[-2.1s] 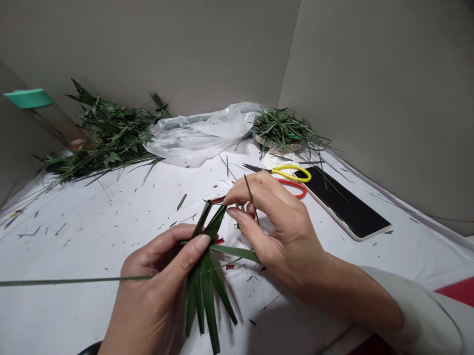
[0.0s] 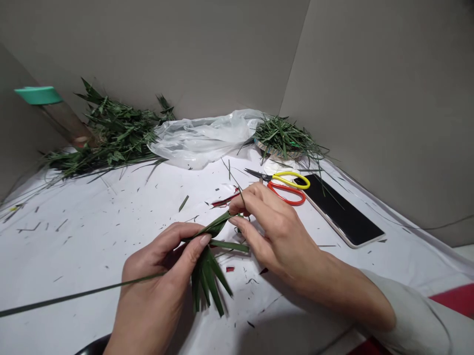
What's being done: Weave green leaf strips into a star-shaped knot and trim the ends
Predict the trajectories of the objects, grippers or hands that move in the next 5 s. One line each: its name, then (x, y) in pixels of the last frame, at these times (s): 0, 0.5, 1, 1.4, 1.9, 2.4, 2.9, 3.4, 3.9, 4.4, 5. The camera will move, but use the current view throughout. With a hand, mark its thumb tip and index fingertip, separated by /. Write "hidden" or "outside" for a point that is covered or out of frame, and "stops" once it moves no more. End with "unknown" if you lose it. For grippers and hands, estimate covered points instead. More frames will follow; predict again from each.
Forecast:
woven green leaf star: (205, 248) (207, 249) (207, 252) (212, 257) (196, 254) (196, 253) (198, 258) stops
left hand: (211, 234)/(211, 232) (213, 231)/(212, 226) (220, 214)/(218, 210) (223, 229)/(219, 218) (213, 226)/(209, 215) (208, 232)/(195, 228) (213, 240)/(201, 228) (208, 242)/(197, 229) (212, 240)/(198, 227) (211, 238)/(198, 236) (207, 232)/(199, 225)
right hand: (237, 216)/(230, 219) (235, 222)/(221, 222) (231, 224)/(233, 212) (234, 225)/(233, 207) (250, 215)/(229, 181) (235, 271)/(217, 272) (231, 266)/(219, 260) unknown

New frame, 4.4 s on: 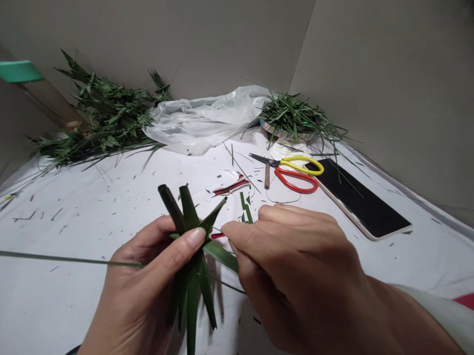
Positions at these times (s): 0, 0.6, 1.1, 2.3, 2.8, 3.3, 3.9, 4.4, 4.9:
left hand: (209, 231)/(195, 228) (205, 224)/(197, 215) (209, 232)/(202, 230) (215, 211)/(200, 205) (215, 241)/(190, 229) (211, 236)/(192, 228) (206, 236)/(186, 216) (210, 228)/(193, 216) (210, 231)/(191, 216)
right hand: (251, 240)/(256, 281) (250, 244)/(251, 278) (241, 248)/(228, 262) (252, 263)/(239, 261) (240, 248)/(225, 263) (231, 247)/(246, 272) (220, 258)/(236, 283) (222, 268)/(237, 285) (233, 254)/(259, 274)

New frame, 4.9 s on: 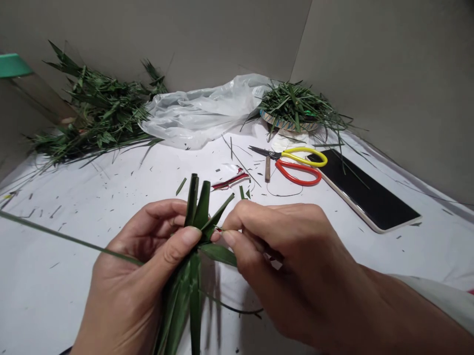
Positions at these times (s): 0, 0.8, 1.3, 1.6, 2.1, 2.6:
left hand: (205, 226)/(187, 212) (207, 232)/(188, 212) (216, 232)/(199, 215) (212, 235)/(194, 220) (202, 235)/(186, 217) (206, 234)/(185, 217)
right hand: (230, 250)/(257, 270) (225, 262)/(228, 280) (214, 246)/(226, 249) (224, 245)/(241, 260) (231, 251)/(230, 263) (227, 257)/(235, 268)

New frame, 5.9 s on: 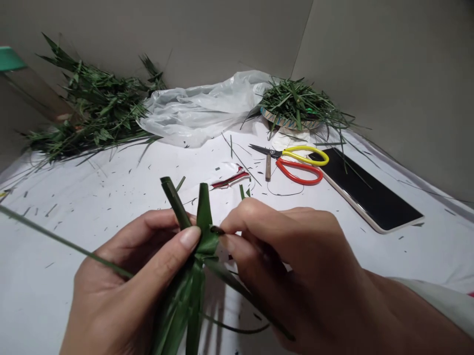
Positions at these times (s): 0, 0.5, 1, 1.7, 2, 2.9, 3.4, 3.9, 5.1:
woven green leaf star: (198, 260) (195, 259) (196, 263) (198, 266) (201, 270) (202, 261) (201, 260) (200, 260) (202, 265)
left hand: (203, 241)/(184, 224) (204, 231)/(189, 205) (207, 237)/(194, 213) (202, 235)/(189, 222) (204, 240)/(195, 215) (202, 215)/(193, 204) (204, 237)/(185, 222) (209, 230)/(188, 229) (202, 233)/(192, 231)
right hand: (220, 251)/(236, 262) (230, 234)/(225, 262) (221, 232)/(237, 251) (223, 235)/(226, 255) (215, 235)/(228, 257) (214, 235)/(224, 243) (218, 230)/(226, 243) (225, 234)/(234, 252) (226, 242)/(231, 258)

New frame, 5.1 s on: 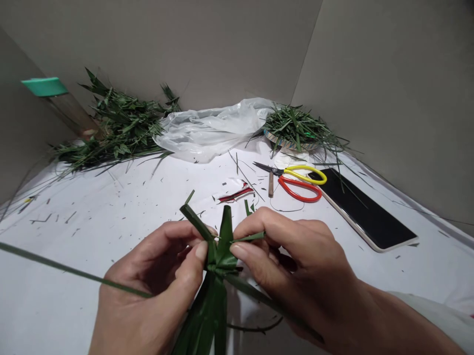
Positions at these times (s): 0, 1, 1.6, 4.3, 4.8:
left hand: (215, 243)/(207, 241) (208, 246)/(199, 234) (215, 243)/(205, 242) unknown
right hand: (237, 252)/(242, 266) (233, 252)/(228, 268) (237, 265)/(234, 272) (236, 260)/(238, 273) (233, 252)/(231, 269)

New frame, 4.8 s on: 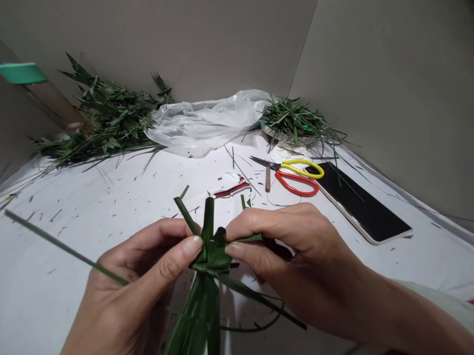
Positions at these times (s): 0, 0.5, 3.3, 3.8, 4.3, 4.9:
woven green leaf star: (207, 271) (208, 275) (214, 268) (212, 272) (210, 271) (196, 257)
right hand: (229, 248)/(226, 266) (228, 255)/(229, 269) (234, 263)/(230, 257) (227, 248)/(235, 261) (219, 243)/(230, 240) (232, 231)/(226, 205)

